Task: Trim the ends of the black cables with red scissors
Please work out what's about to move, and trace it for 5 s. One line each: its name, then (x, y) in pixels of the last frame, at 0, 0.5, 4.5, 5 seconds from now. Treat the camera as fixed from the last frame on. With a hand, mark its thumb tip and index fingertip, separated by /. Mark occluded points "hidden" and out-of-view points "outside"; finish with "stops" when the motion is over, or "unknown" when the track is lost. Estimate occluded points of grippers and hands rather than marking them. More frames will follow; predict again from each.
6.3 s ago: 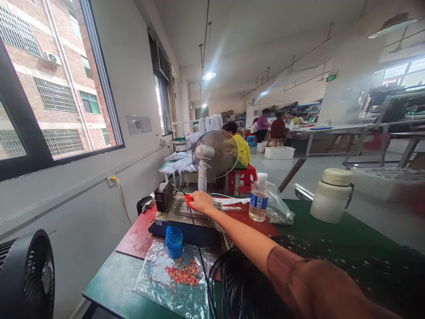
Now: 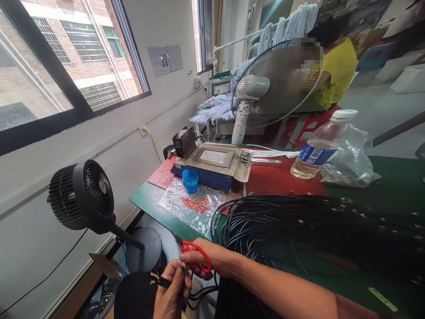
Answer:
red scissors: (191, 250) (191, 252) (208, 144) (208, 145)
right hand: (180, 256)/(193, 269) (182, 262)/(194, 269) (204, 144)/(209, 147) (204, 145)/(209, 148)

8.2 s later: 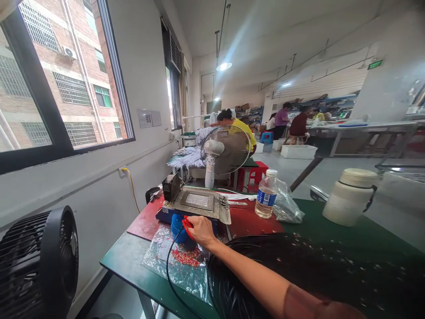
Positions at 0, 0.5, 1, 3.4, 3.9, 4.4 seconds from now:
red scissors: (187, 226) (190, 305) outside (324, 248) (205, 317) (189, 314)
black cable: (167, 270) outside outside hidden hidden hidden
right hand: (185, 221)/(190, 229) (188, 305)/(184, 305) outside (319, 242)/(327, 252) outside outside

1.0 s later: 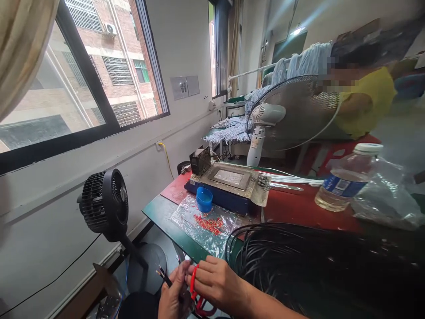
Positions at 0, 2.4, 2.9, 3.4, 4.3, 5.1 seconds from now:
red scissors: (195, 285) outside (209, 265) (198, 259) (195, 286) (198, 271)
small bunch of black cables: (167, 280) hidden (191, 316) (189, 317) (180, 312) (191, 313)
right hand: (193, 285)/(193, 287) outside (201, 282)/(194, 264) (187, 264)/(189, 274) (184, 292)/(205, 292) (187, 277)/(197, 291)

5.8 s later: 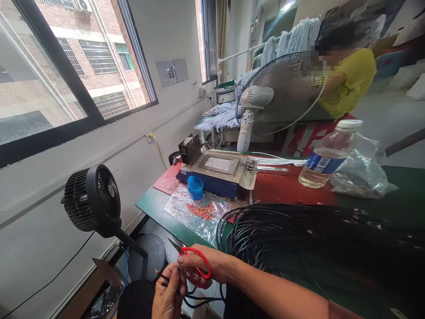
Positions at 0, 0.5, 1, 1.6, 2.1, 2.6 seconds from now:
right hand: (179, 259)/(190, 278) (178, 257)/(190, 276) (177, 267)/(190, 276) (178, 259)/(191, 272) (179, 259)/(190, 272) (177, 254)/(189, 262)

